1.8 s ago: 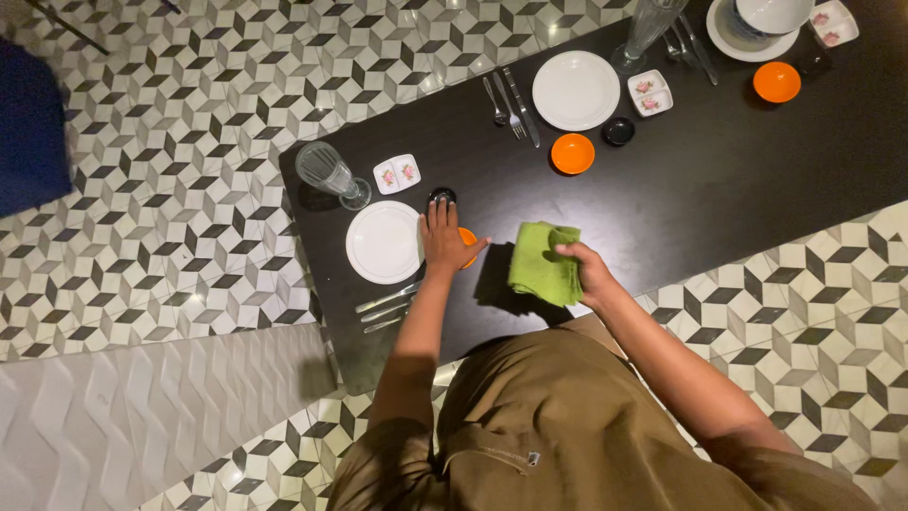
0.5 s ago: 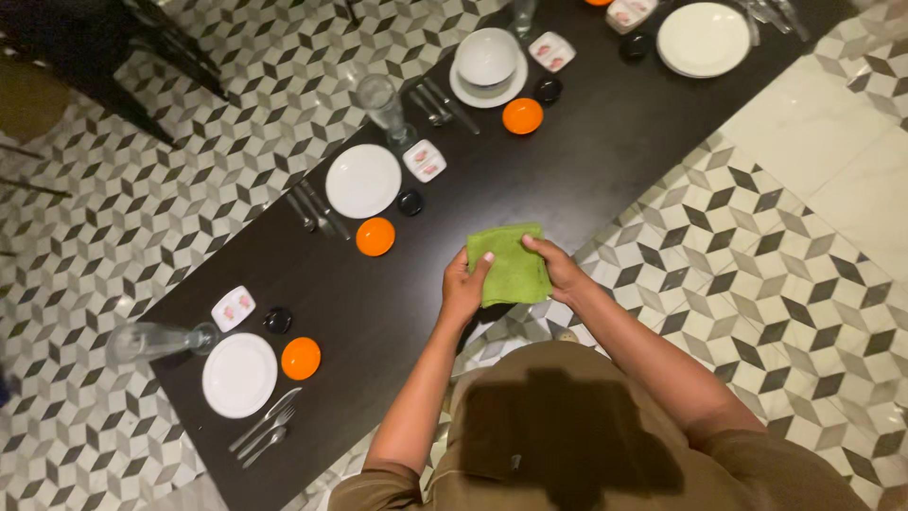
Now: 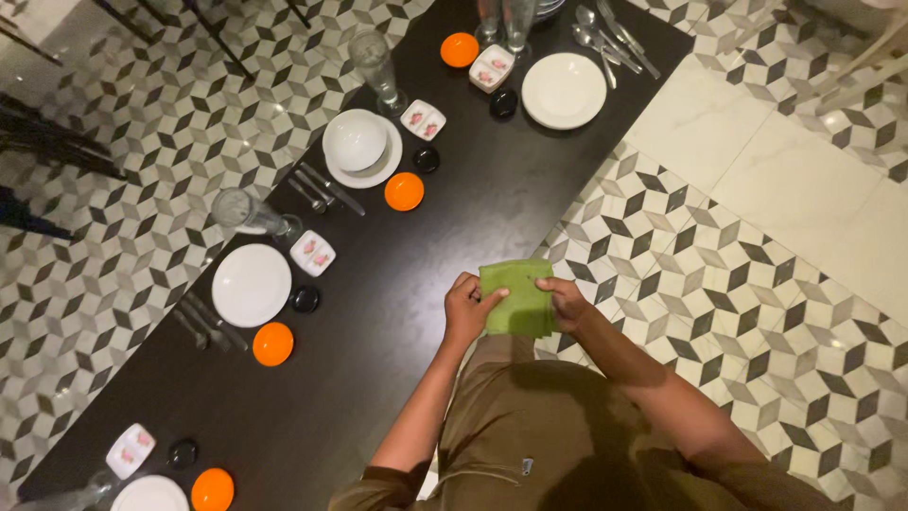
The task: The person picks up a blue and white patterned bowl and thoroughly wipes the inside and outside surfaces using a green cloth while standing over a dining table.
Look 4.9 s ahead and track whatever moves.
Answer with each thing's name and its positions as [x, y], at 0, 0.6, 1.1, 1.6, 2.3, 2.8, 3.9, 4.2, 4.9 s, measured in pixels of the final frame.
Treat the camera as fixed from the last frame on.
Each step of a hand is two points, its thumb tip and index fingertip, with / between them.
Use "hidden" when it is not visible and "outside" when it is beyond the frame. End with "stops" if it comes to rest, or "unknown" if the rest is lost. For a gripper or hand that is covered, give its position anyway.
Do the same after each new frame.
green cloth: [516, 297] [615, 196] [589, 123] [589, 100] [577, 59] [552, 48] [639, 61] [560, 24] [479, 254]
blue and white patterned bowl: hidden outside outside outside outside outside [643, 23] [574, 81] [476, 240]
left hand: [505, 291]/[486, 295] [559, 184]/[538, 185] [540, 181]/[522, 188] [546, 191]/[517, 192] [552, 180]/[517, 177] [551, 182]/[517, 179] [587, 123]/[557, 144] [518, 142]/[523, 174] [442, 259]/[461, 280]
right hand: [540, 281]/[512, 281] [619, 185]/[608, 185] [587, 113]/[577, 117] [594, 85]/[578, 77] [561, 69]/[552, 62] [555, 52]/[546, 45] [622, 77]/[611, 82] [557, 45]/[546, 9] [492, 270]/[457, 239]

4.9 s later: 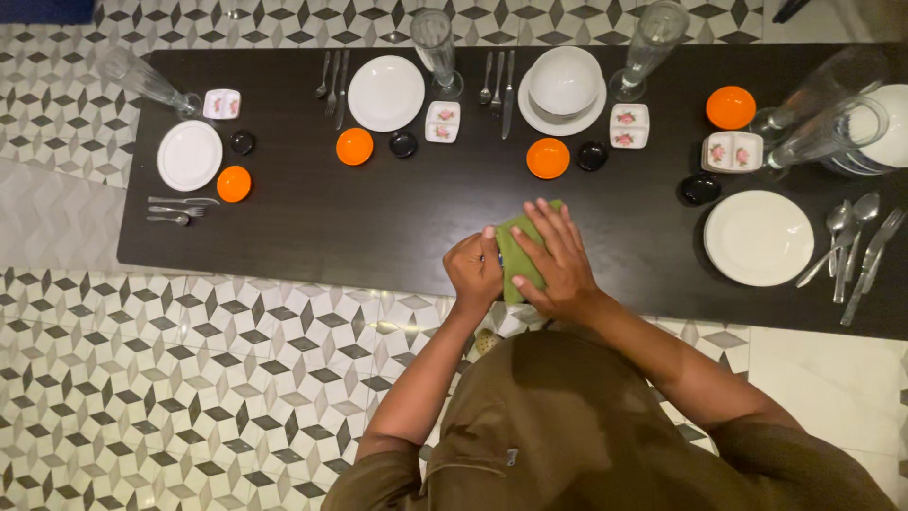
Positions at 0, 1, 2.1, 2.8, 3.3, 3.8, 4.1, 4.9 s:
green cloth: [522, 253] [492, 194] [364, 190] [371, 180] [409, 198] [378, 192] [353, 198] [399, 198]
blue and white patterned bowl: [508, 261] [453, 167] [276, 186] [267, 187] [290, 200] [228, 195] [225, 189] [279, 201]
left hand: [491, 227]/[489, 254] [434, 184]/[439, 213] [330, 174]/[354, 194] [306, 172]/[329, 204] [334, 166]/[346, 202] [311, 177]/[315, 207] [310, 173]/[320, 200] [319, 177]/[325, 209]
right hand: [519, 274]/[520, 224] [500, 192]/[511, 157] [359, 204]/[372, 161] [363, 197]/[372, 152] [400, 182]/[413, 200] [366, 196]/[381, 183] [349, 207]/[369, 165] [401, 193]/[400, 172]

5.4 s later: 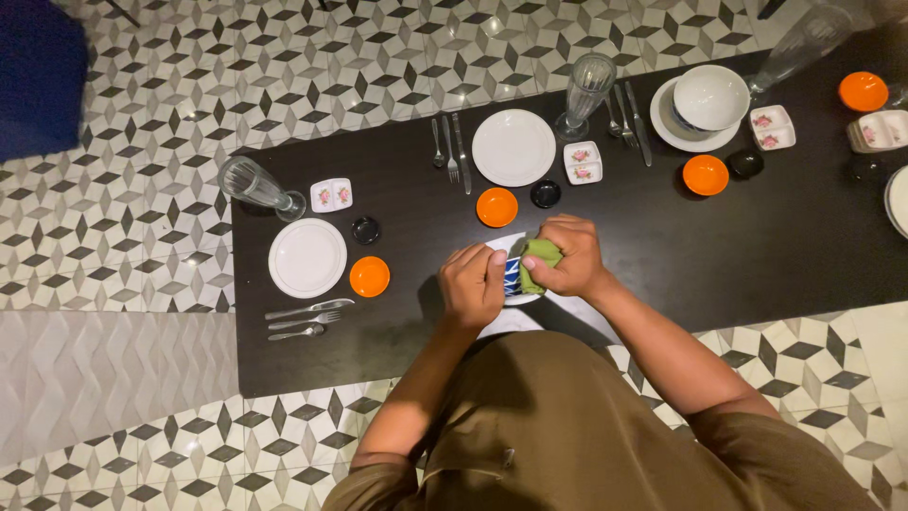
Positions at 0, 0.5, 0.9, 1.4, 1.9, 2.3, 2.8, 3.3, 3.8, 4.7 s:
green cloth: [539, 263] [529, 254] [511, 260] [502, 262] [509, 257] [491, 265] [544, 257] [536, 275] [545, 258] [570, 237]
blue and white patterned bowl: [511, 273] [499, 270] [492, 274] [486, 276] [486, 277] [481, 279] [494, 282] [517, 274] [520, 272] [521, 264]
left hand: [495, 254]/[491, 271] [455, 245]/[466, 274] [461, 249]/[468, 275] [457, 251]/[466, 277] [449, 256]/[460, 279] [453, 256]/[459, 280] [434, 253]/[455, 284] [498, 251]/[503, 270] [484, 241]/[500, 269] [457, 234]/[477, 267]
right hand: [523, 259]/[548, 254] [514, 271]/[516, 216] [499, 283]/[502, 233] [489, 287]/[492, 239] [498, 282]/[500, 233] [482, 293]/[483, 242] [541, 250]/[537, 251] [520, 276]/[545, 264] [538, 283]/[542, 230] [581, 242]/[562, 195]

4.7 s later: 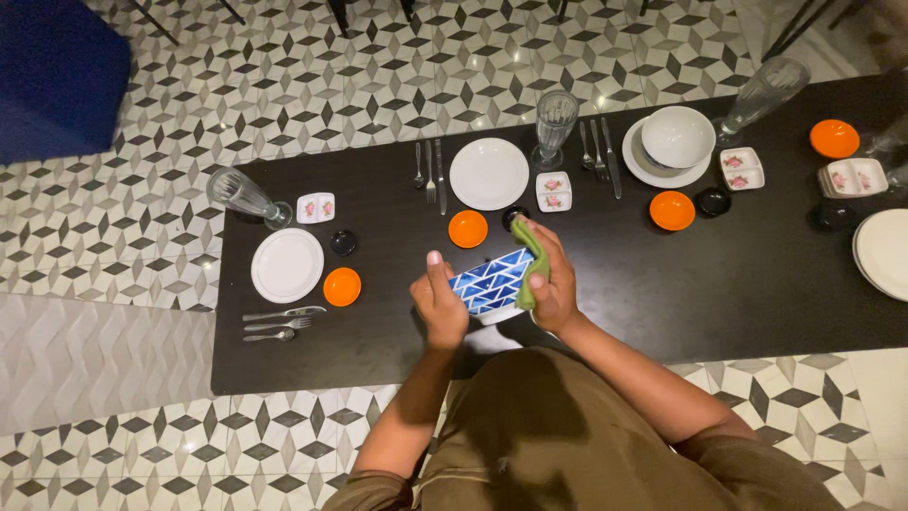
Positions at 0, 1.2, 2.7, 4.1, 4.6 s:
left hand: [431, 252]/[450, 285] [443, 257]/[460, 279] [464, 262]/[458, 297] [432, 259]/[446, 293] [452, 264]/[462, 293]
right hand: [539, 268]/[529, 222] [516, 286]/[518, 248] [502, 305]/[509, 248] [533, 263]/[522, 215] [503, 284]/[501, 235]

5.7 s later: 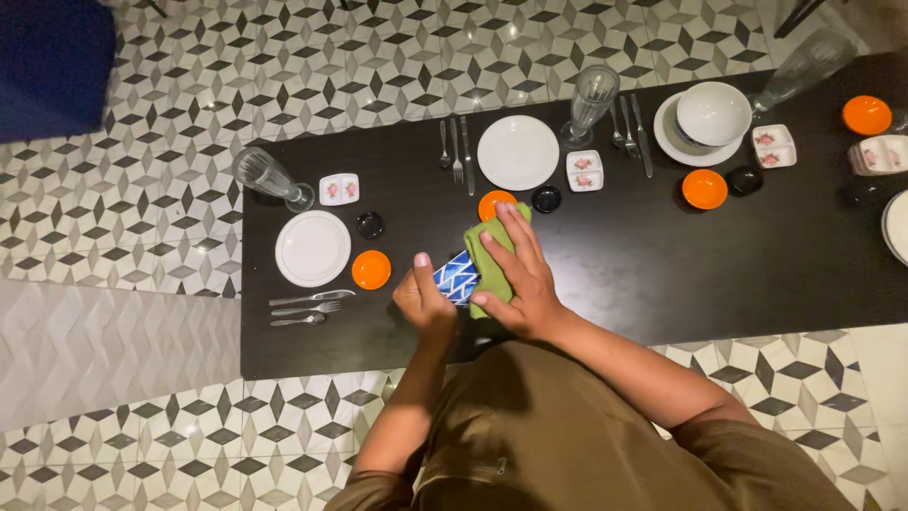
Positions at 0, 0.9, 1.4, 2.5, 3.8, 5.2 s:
green cloth: [491, 263] [460, 287] [483, 258] [447, 254] [442, 246] [465, 284]
blue and white patterned bowl: [463, 280] [440, 291] [449, 282] [431, 267] stops
left hand: [419, 257]/[441, 285] [433, 278]/[437, 284] [404, 257]/[426, 277] [397, 249]/[407, 274] [388, 249]/[402, 274] [375, 258]/[392, 272]
right hand: [474, 292]/[489, 230] [441, 285]/[470, 285] [473, 276]/[480, 228] [433, 275]/[444, 216] [447, 250]/[445, 205] [488, 229]/[439, 228]

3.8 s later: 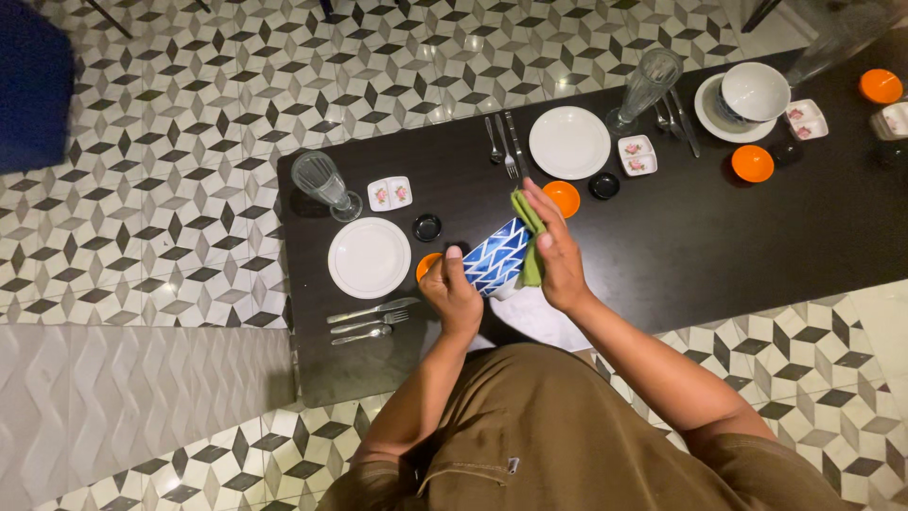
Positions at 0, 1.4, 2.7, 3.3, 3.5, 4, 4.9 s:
green cloth: [529, 237] [537, 278] [540, 272] [511, 265] [526, 246] [509, 249] [542, 241]
blue and white patterned bowl: [498, 260] [506, 262] [514, 284] [492, 277] [497, 272] [488, 275] [504, 266]
left hand: [454, 251]/[465, 276] [452, 258]/[462, 272] [502, 264]/[503, 277] [457, 248]/[467, 280] [462, 250]/[464, 280] [454, 250]/[462, 280] [450, 260]/[462, 288]
right hand: [541, 239]/[525, 197] [559, 220]/[501, 226] [516, 268]/[549, 264] [505, 305]/[499, 246] [528, 270]/[514, 219] [498, 285]/[495, 235] [560, 232]/[530, 198]

